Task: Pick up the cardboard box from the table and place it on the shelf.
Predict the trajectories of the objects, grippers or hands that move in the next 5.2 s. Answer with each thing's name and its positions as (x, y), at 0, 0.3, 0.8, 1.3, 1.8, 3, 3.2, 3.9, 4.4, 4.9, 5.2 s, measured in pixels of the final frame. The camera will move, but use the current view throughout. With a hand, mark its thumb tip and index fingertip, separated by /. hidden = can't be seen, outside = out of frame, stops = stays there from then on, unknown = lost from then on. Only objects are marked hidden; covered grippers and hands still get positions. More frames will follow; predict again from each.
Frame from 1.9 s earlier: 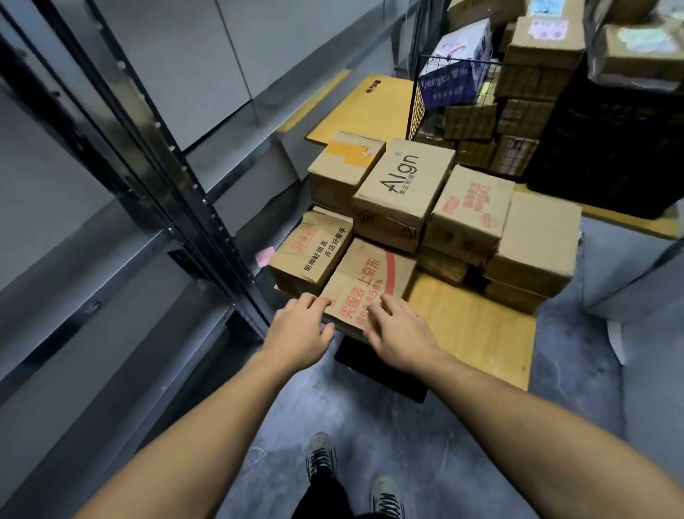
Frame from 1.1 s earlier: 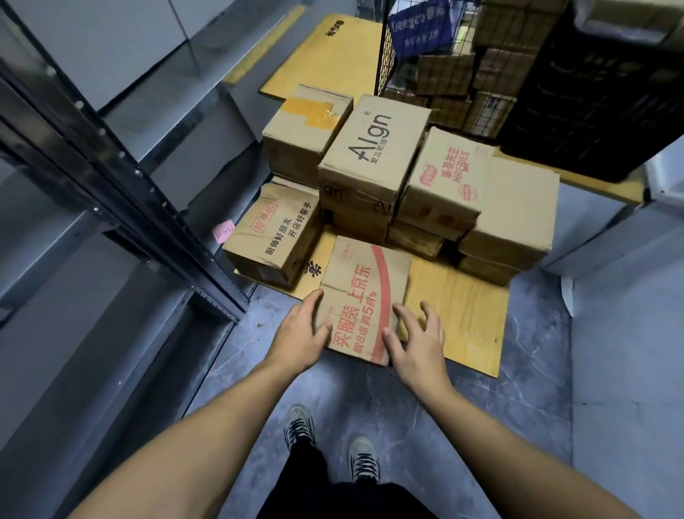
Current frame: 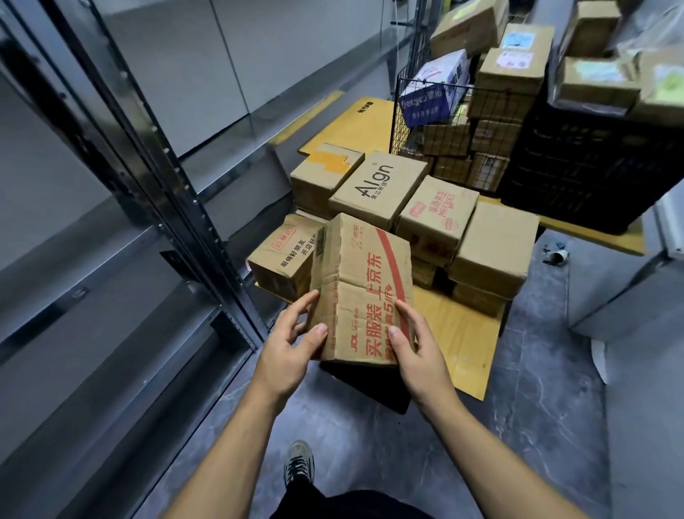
cardboard box with red stripe: (361, 289) (350, 291) (353, 287) (351, 286) (325, 287) outside outside outside outside outside outside
left hand: (326, 324)/(319, 292) (337, 339)/(307, 290) (346, 333)/(325, 281) (315, 323)/(292, 295) (298, 333)/(282, 297) outside outside outside outside outside outside
right hand: (390, 327)/(393, 300) (379, 332)/(380, 302) (354, 329)/(373, 288) (384, 320)/(383, 292) (373, 317)/(370, 290) outside/(2, 100) outside outside outside outside outside

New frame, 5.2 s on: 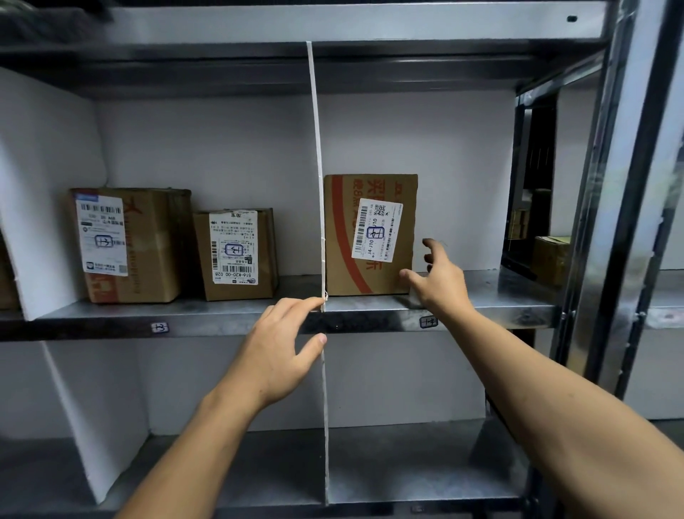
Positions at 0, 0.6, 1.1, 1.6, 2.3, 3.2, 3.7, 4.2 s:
left hand: (321, 333)/(323, 296) (410, 405)/(411, 367) outside outside outside outside outside outside
right hand: (402, 269)/(424, 239) (483, 412)/(497, 389) outside outside outside outside outside outside

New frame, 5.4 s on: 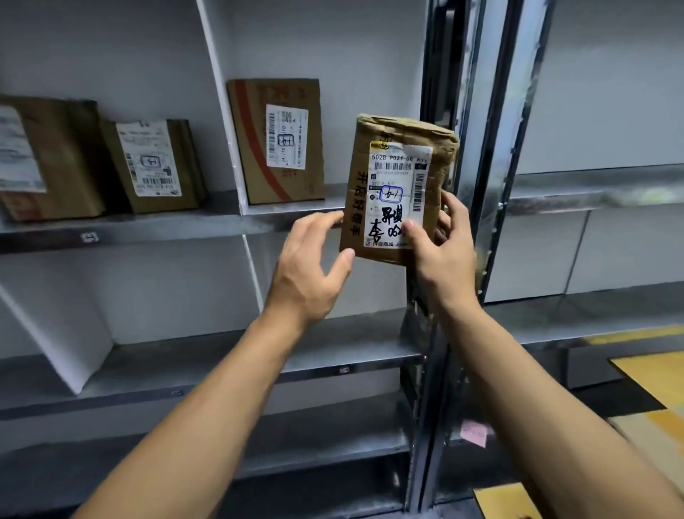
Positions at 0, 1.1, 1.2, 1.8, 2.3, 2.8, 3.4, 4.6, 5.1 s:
small crumpled cardboard box with black text: (398, 190) (368, 151) (368, 151) (368, 159) stops
left hand: (349, 250)/(339, 213) (340, 219)/(334, 194) (338, 224)/(333, 199) (351, 270)/(352, 248) (519, 433)/(529, 403) outside outside unknown
right hand: (407, 219)/(435, 191) (382, 163)/(396, 140) (382, 163)/(395, 141) (410, 262)/(419, 241) (625, 517)/(653, 489) outside outside unknown

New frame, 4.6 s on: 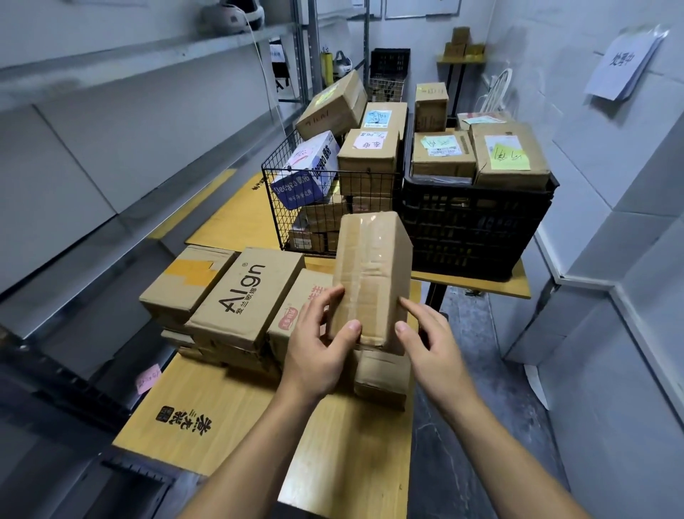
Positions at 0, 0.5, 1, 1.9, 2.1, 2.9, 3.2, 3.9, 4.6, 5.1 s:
plain cardboard box with blue-white label: (371, 278) (367, 288) (261, 316) hidden hidden hidden hidden hidden hidden hidden
left hand: (357, 321)/(344, 286) (338, 317)/(326, 287) (246, 355)/(220, 324) unknown
right hand: (397, 321)/(399, 294) (404, 319)/(412, 291) (319, 329)/(309, 305) outside unknown

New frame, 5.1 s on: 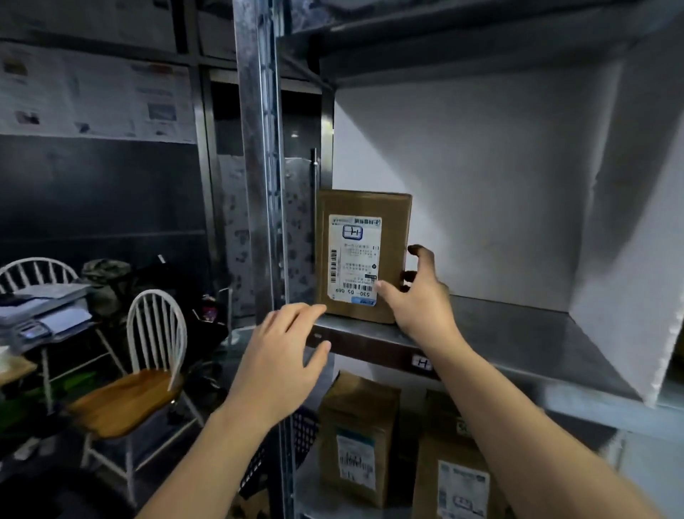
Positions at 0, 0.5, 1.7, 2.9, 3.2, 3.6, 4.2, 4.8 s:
left hand: (325, 340)/(323, 302) (335, 362)/(339, 322) unknown
right hand: (382, 279)/(407, 247) (398, 296)/(420, 268) unknown

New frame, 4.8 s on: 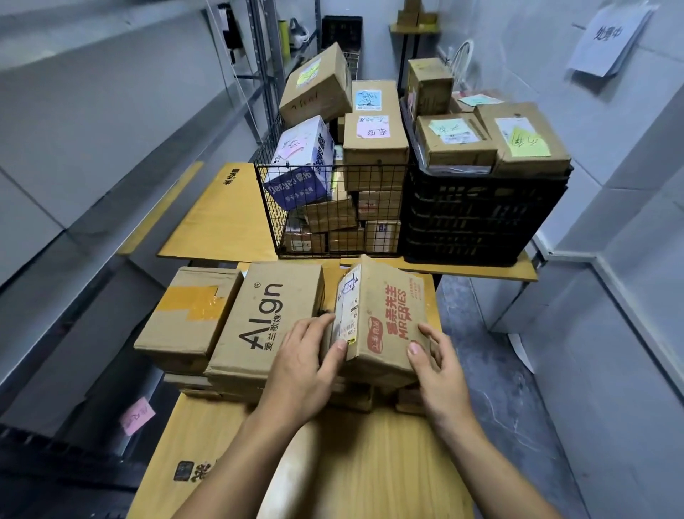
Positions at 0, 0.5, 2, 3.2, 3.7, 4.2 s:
cardboard box with pink-red lettering: (379, 319) (372, 304) (330, 322) hidden hidden hidden
left hand: (341, 341)/(335, 313) (351, 335)/(334, 302) (335, 417)/(311, 362) unknown
right hand: (412, 344)/(416, 324) (407, 343)/(405, 318) (353, 369)/(376, 318) unknown

